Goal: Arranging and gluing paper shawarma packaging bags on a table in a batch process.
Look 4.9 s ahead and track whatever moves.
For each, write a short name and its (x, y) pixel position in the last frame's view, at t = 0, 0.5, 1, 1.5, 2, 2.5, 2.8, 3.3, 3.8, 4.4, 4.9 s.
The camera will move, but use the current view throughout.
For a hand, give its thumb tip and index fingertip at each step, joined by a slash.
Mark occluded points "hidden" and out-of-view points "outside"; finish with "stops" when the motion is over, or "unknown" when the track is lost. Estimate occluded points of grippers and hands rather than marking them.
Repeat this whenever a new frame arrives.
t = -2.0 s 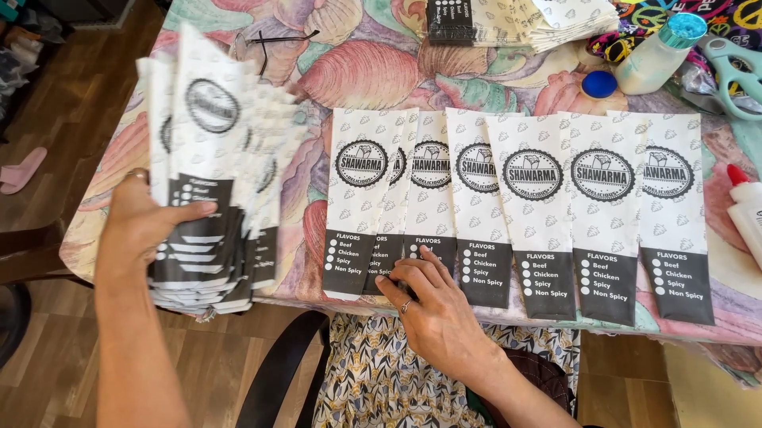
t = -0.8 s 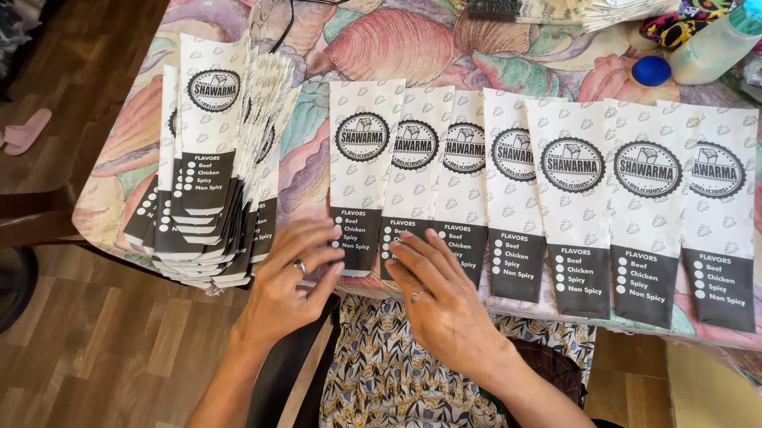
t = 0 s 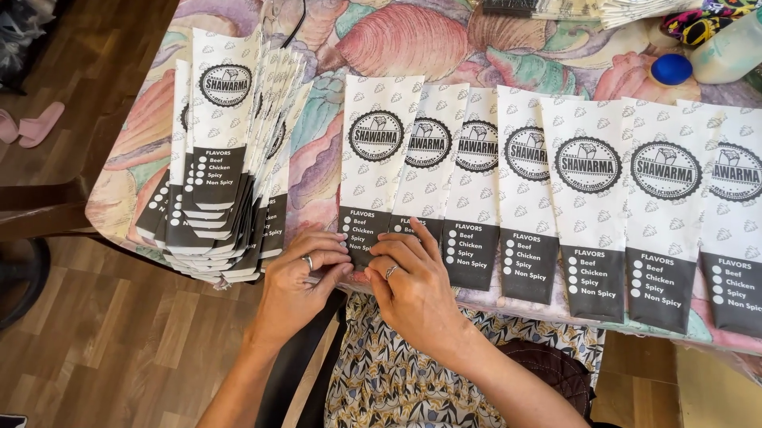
stack of shawarma paper bags: (226, 158) (226, 158) (226, 152) (205, 146) (198, 149) (198, 152) (198, 149) (211, 151) stops
shawarma paper bag: (223, 113) (223, 113) (223, 111) (202, 108) (214, 119) (247, 115) (249, 120) (253, 115) (348, 145) (339, 150) (326, 159)
left hand: (351, 261)/(348, 263) (294, 217)/(293, 216) (279, 189)/(269, 151) (250, 177)/(244, 145) (206, 194)/(207, 172) (227, 182)/(235, 173) (268, 180)/(243, 191) (231, 166)/(221, 164) (294, 183)/(301, 193) (328, 221)/(329, 198) (317, 221)/(317, 199)
right hand: (367, 267)/(371, 270) (373, 271)/(365, 266) (377, 268)/(364, 265) (377, 267)/(366, 262) (378, 269)/(366, 265) (376, 268)/(366, 263) (373, 266)/(365, 261) stops

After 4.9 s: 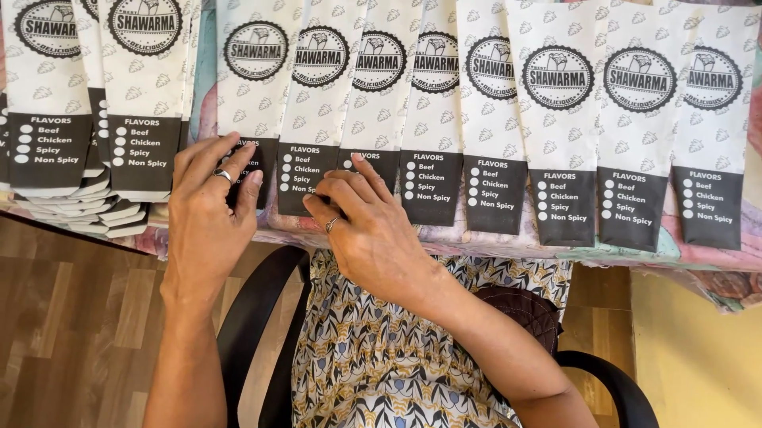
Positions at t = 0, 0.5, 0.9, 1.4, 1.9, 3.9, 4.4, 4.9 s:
left hand: (253, 171)/(249, 144) (260, 208)/(252, 197) (268, 195)/(259, 170) (303, 167)/(292, 152) (320, 159)/(310, 151) (172, 92)/(163, 112) (438, 127)/(430, 112) (532, 150)/(523, 129)
right hand: (328, 216)/(314, 207) (315, 215)/(297, 203) (347, 219)/(345, 203) (497, 220)/(501, 198) (579, 226)/(582, 211) (597, 209)/(597, 195) (744, 176)/(748, 168) outside

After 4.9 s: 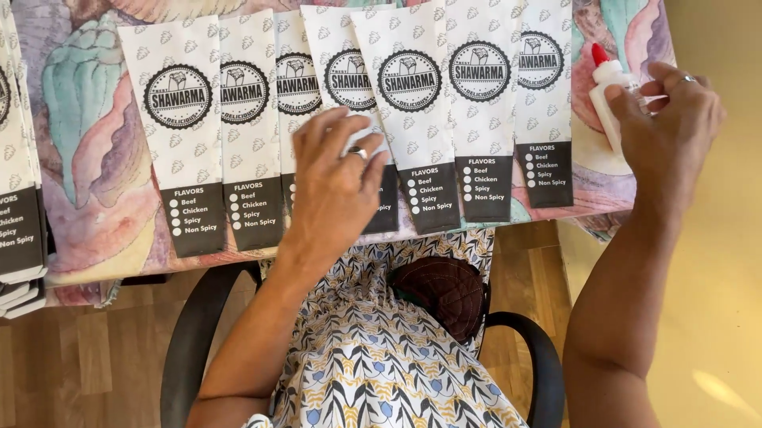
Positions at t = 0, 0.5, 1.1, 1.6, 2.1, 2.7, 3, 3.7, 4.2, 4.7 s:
white glue bottle with red tip: (617, 101) (615, 111) (700, 211) (625, 212) (643, 215) (682, 224) (651, 222) (621, 213) (680, 221) (607, 222)
left hand: (391, 156)/(379, 138) (536, 184)/(536, 174) (540, 210)/(537, 179) (535, 221)/(537, 179) (533, 221)/(535, 178) (547, 217)/(531, 180) (547, 202)/(534, 179) (549, 213)/(534, 177) (504, 185)/(507, 176) (484, 211)/(472, 199)
right hand: (619, 87)/(657, 63) (604, 126)/(635, 120) (680, 214)/(727, 219) (620, 211)/(673, 216) (632, 210)/(679, 225) (670, 215)/(711, 239) (648, 218)/(698, 235) (624, 209)/(664, 223) (681, 219)/(755, 228) (605, 224)/(640, 235)

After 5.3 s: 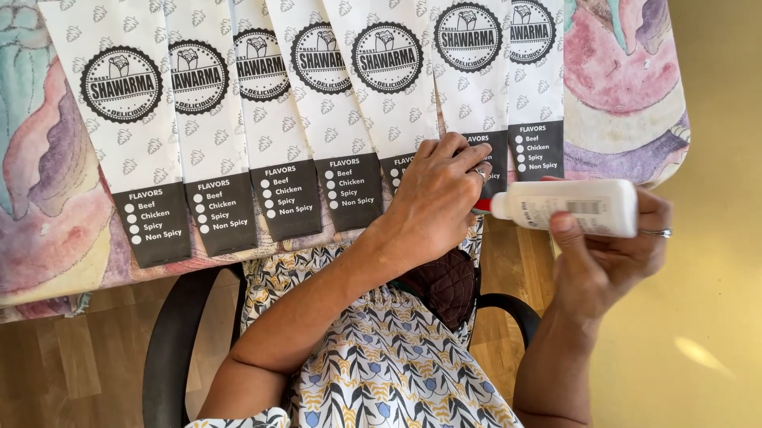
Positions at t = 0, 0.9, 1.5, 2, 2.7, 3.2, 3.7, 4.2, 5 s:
white glue bottle with red tip: (566, 207) (558, 207) (618, 212) (539, 211) (530, 212) (490, 218) (560, 216) (446, 216) (452, 221)
left hand: (468, 210)/(483, 166) (464, 185)/(483, 166) (443, 181)/(452, 167) (418, 209)/(415, 184) (428, 230)/(418, 177) (409, 197)/(416, 179) (404, 196)/(409, 176) (365, 240)/(359, 197) (362, 223)/(361, 198)
right hand: (563, 211)/(597, 205) (560, 214)/(593, 205) (617, 214)/(668, 216) (538, 221)/(583, 205) (518, 220)/(567, 199) (491, 230)/(530, 203) (554, 220)/(585, 217) (436, 229)/(476, 197) (445, 234)/(474, 212)

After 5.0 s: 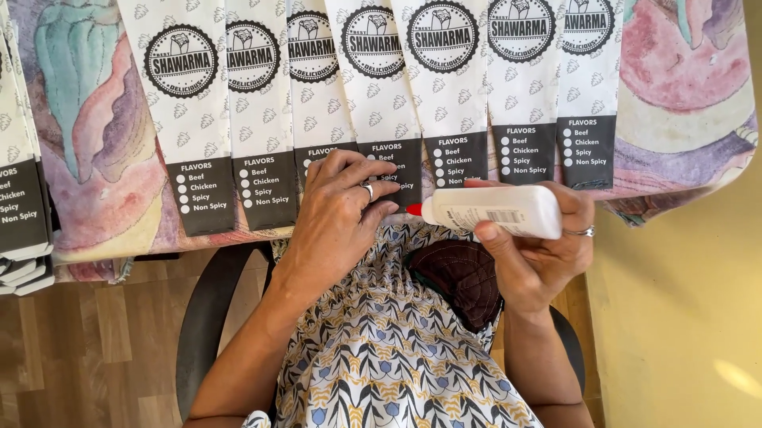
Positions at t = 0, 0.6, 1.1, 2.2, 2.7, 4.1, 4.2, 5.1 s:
white glue bottle with red tip: (492, 210) (515, 203) (419, 204) (371, 211) (390, 207) (292, 199) (316, 198) (318, 206)
left hand: (396, 209)/(397, 185) (366, 201)/(395, 182) (334, 223)/(331, 194) (317, 204)/(332, 202) (297, 209)/(330, 206) (267, 245)/(267, 211) (266, 243)/(268, 208) (267, 219)/(269, 205)
right hand: (484, 222)/(515, 203) (501, 213)/(530, 195) (419, 222)/(435, 199) (364, 231)/(395, 195) (379, 215)/(404, 190) (290, 216)/(306, 178) (309, 214)/(326, 176) (312, 223)/(333, 185)

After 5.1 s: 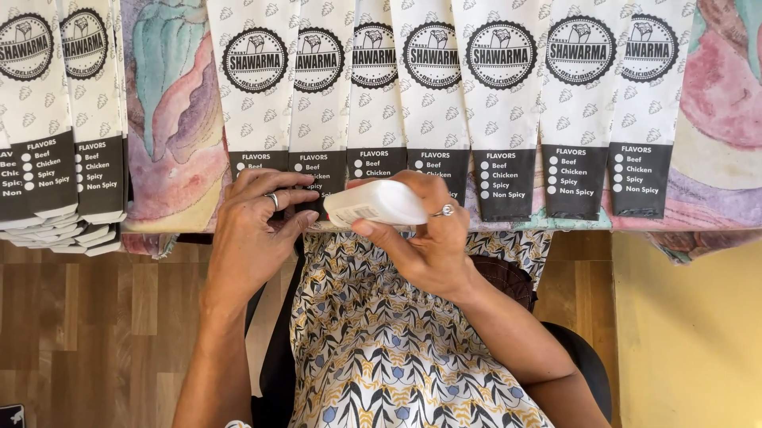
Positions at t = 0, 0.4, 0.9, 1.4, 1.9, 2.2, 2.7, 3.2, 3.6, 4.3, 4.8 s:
white glue bottle with red tip: (373, 204) (368, 202) (324, 193) (260, 192) (250, 194) (344, 182) (626, 152) (305, 203) (267, 199) (597, 145) (738, 145)
left hand: (317, 212)/(320, 200) (289, 205)/(317, 202) (259, 210)/(257, 196) (254, 229)/(252, 204) (255, 228)/(251, 203) (257, 217)/(253, 195) (252, 212)/(248, 193) (252, 216)/(251, 194) (225, 215)/(248, 195) (223, 206)/(257, 190) (524, 202)/(526, 186)
right hand: (364, 220)/(390, 186) (366, 220)/(387, 189) (322, 210)/(346, 172) (257, 213)/(268, 171) (249, 219)/(260, 173) (335, 208)/(354, 170) (629, 157)/(667, 131) (292, 226)/(325, 176) (261, 223)/(288, 169) (600, 151)/(665, 121) (761, 119)/outside

